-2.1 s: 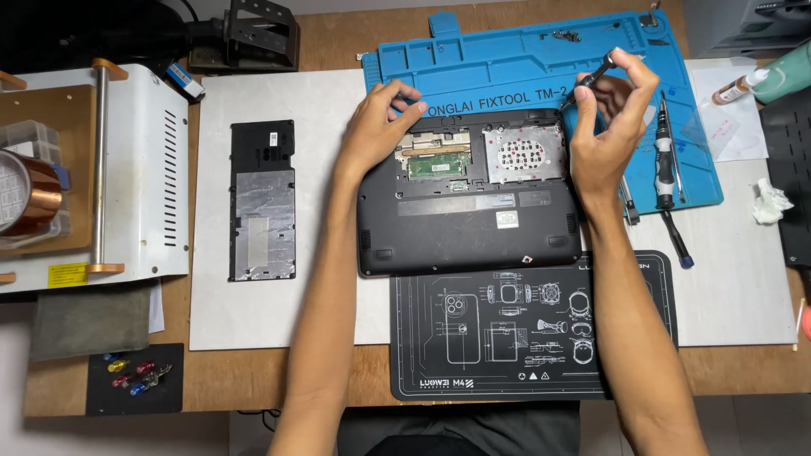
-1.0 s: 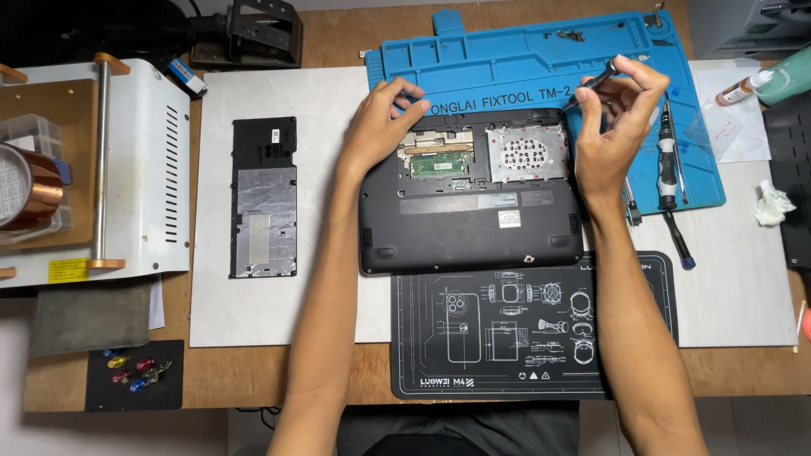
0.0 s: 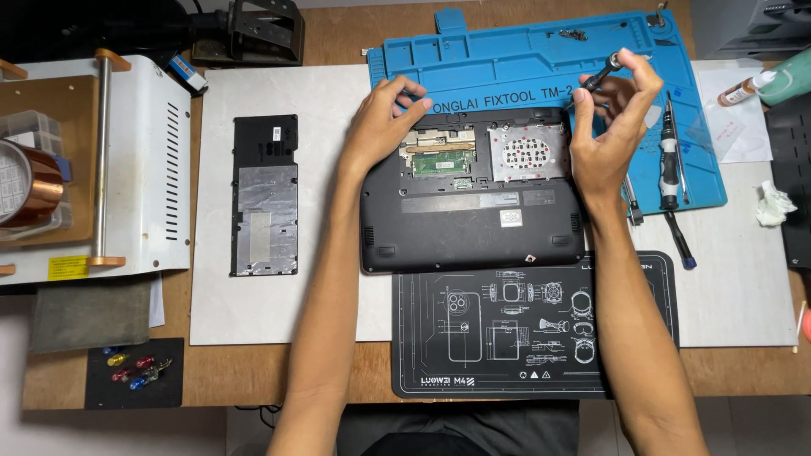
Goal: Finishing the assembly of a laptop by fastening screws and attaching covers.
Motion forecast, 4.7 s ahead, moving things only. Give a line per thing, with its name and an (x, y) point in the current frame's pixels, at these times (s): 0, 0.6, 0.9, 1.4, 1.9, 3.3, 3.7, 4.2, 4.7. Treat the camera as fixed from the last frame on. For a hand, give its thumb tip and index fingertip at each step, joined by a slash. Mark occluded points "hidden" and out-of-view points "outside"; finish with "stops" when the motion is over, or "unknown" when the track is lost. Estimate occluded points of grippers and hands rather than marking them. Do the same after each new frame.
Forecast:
black precision screwdriver with silver cap: (596, 80) (601, 80) (562, 77) (434, 93) (426, 89) (442, 91) (445, 88) (448, 85) (451, 84)
left hand: (429, 102)/(424, 100) (423, 96)/(422, 95) (408, 83)/(415, 89) (378, 97)/(400, 85) (382, 97)/(401, 83) (404, 90)/(408, 96) (405, 89)/(402, 95) stops
right hand: (585, 87)/(618, 60) (589, 87)/(593, 71) (545, 85)/(555, 72) (426, 103)/(436, 90) (417, 97)/(428, 85) (434, 96)/(446, 88) (439, 92)/(449, 85) stops

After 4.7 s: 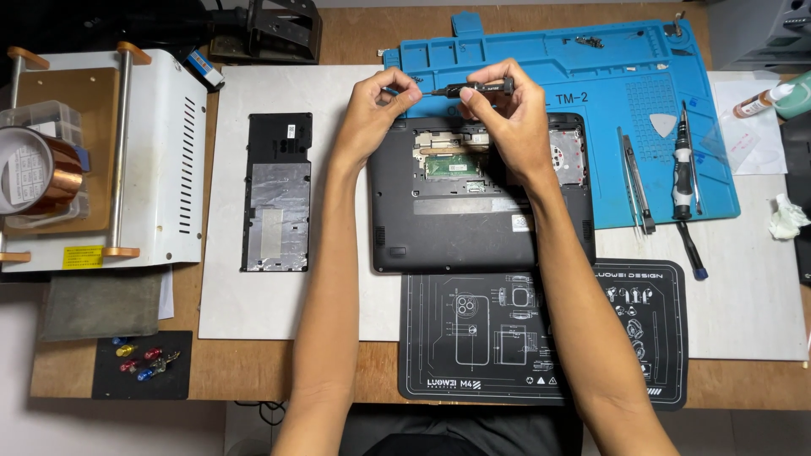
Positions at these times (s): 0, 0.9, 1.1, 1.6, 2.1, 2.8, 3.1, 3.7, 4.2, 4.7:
black precision screwdriver with silver cap: (470, 89) (469, 75) (454, 74) (371, 87) (369, 90) (377, 94) (372, 94) (371, 94) (370, 95) (374, 86)
left hand: (421, 90)/(418, 98) (411, 75)/(415, 84) (377, 53)/(404, 75) (337, 46)/(387, 79) (350, 47)/(388, 83) (357, 51)/(394, 82) (355, 51)/(389, 84) (357, 50)/(391, 75) (361, 52)/(395, 79) (361, 54)/(380, 84)
right hand: (461, 91)/(472, 84) (469, 76)/(471, 62) (447, 81)/(454, 59) (374, 101)/(376, 70) (366, 104)/(372, 75) (369, 100)/(377, 81) (364, 107)/(369, 76) (363, 111)/(369, 73) (365, 109)/(367, 76) (376, 103)/(372, 62)

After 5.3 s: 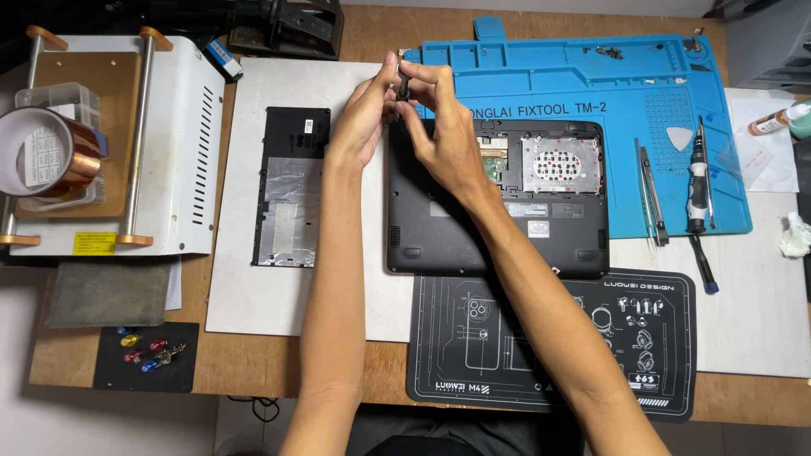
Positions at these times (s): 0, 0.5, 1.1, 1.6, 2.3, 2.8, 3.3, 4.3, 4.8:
black precision screwdriver with silver cap: (403, 87) (399, 94) (393, 108) (398, 107) (520, 92) (639, 95) (660, 111) (633, 113) (602, 116)
black laptop access cover with foil lining: (291, 187) (291, 187) (276, 193) (289, 185) (395, 148) (511, 124) (538, 154) (528, 159) (522, 162)
left hand: (390, 54)/(399, 88) (396, 53)/(424, 83) (334, 94)/(290, 78) (337, 133)/(269, 92) (458, 133)/(418, 23) (508, 161)/(499, 78) (459, 155)/(459, 128) (449, 165)/(446, 127) (437, 165)/(449, 125)
right hand: (400, 103)/(404, 63) (391, 111)/(400, 71) (391, 119)/(393, 72) (399, 118)/(392, 73) (474, 113)/(473, 89) (596, 94)/(585, 99) (619, 139)/(626, 118) (598, 147)/(616, 131) (591, 155)/(593, 135)

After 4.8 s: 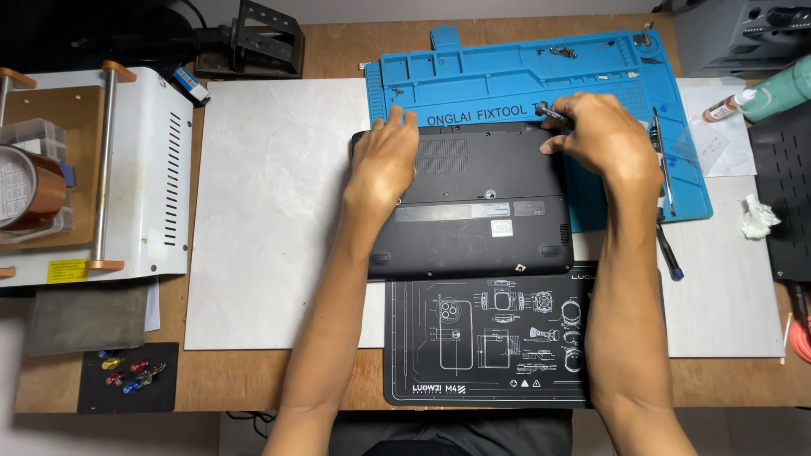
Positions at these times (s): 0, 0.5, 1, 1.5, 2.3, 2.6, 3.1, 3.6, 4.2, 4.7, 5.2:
black precision screwdriver with silver cap: (555, 115) (546, 136) (544, 139) (549, 134) (581, 124) (569, 130) (565, 129) (536, 133) (529, 140) (508, 143) (567, 125)
left hand: (402, 173)/(410, 133) (407, 191)/(415, 160) (377, 185)/(389, 185) (400, 183)/(416, 181) (399, 173)/(406, 176) (400, 178)/(420, 176) (411, 181)/(428, 174) (424, 176)/(429, 157) (434, 179)/(453, 141) (446, 176)/(453, 150) (457, 190)/(477, 133)
right hand: (548, 153)/(549, 134) (553, 167)/(554, 144) (549, 166)/(553, 157) (566, 153)/(549, 164) (572, 145)/(560, 133) (562, 152)/(561, 143) (558, 150)/(563, 147) (550, 156)/(552, 155) (544, 156)/(526, 147) (529, 157)/(526, 154) (561, 144)/(541, 134)

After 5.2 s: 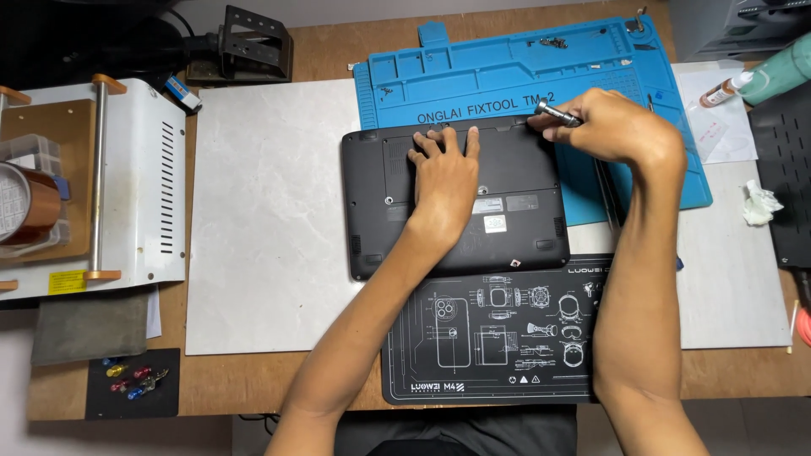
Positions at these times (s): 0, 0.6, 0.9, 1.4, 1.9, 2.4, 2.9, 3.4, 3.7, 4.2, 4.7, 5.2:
black precision screwdriver with silver cap: (559, 115) (539, 119) (582, 106) (573, 117) (544, 55) (456, 75) (463, 78) (489, 66) (500, 59) (497, 62) stops
left hand: (452, 186)/(469, 128) (497, 182)/(478, 134) (501, 185)/(481, 133) (515, 172)/(523, 131) (468, 156)/(469, 114) (386, 113)/(381, 88) (384, 102)/(381, 92) (376, 90)/(388, 88) (380, 88)/(388, 91) (384, 84)/(383, 86) (392, 98)/(391, 97) (394, 102)/(395, 104)
right hand: (553, 135)/(534, 126) (547, 136)/(522, 134) (563, 130)/(551, 122) (547, 153)/(581, 139) (537, 69)/(540, 67) (461, 73)/(474, 76) (467, 74)/(475, 78) (493, 60)/(504, 64) (506, 53)/(518, 59) (505, 54)/(514, 60) stops

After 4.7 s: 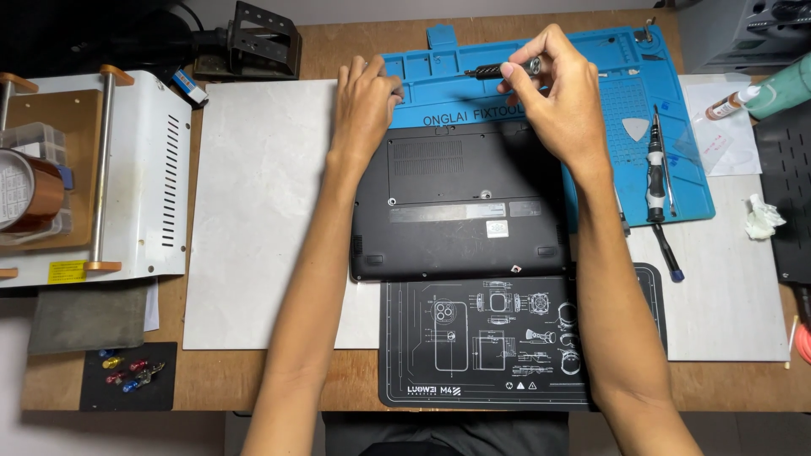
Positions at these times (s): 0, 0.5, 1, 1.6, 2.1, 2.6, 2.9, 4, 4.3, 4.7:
black precision screwdriver with silver cap: (499, 71) (506, 70) (500, 75) (492, 77) (493, 81) (493, 82) (493, 74) (434, 98) (390, 163) (386, 173)
tiny screw: hidden hidden hidden (442, 106) (442, 93) (446, 97) (447, 94) (408, 144) (382, 200) (382, 202)
left hand: (399, 99)/(398, 98) (400, 102)/(402, 104) (400, 114)/(406, 113) (446, 108)/(443, 111) (438, 91)/(442, 98) (443, 96)/(446, 105) (447, 96)/(445, 102) (394, 54)/(421, 49) (355, 41)/(389, 36) (366, 71)/(389, 36)
right hand: (506, 65)/(517, 69) (512, 62)/(521, 69) (503, 69)/(514, 75) (498, 70)/(511, 74) (500, 72)/(512, 75) (501, 72)/(512, 75) (498, 71)/(510, 63) (430, 109)/(445, 87) (389, 183)/(399, 162) (386, 192)/(391, 176)

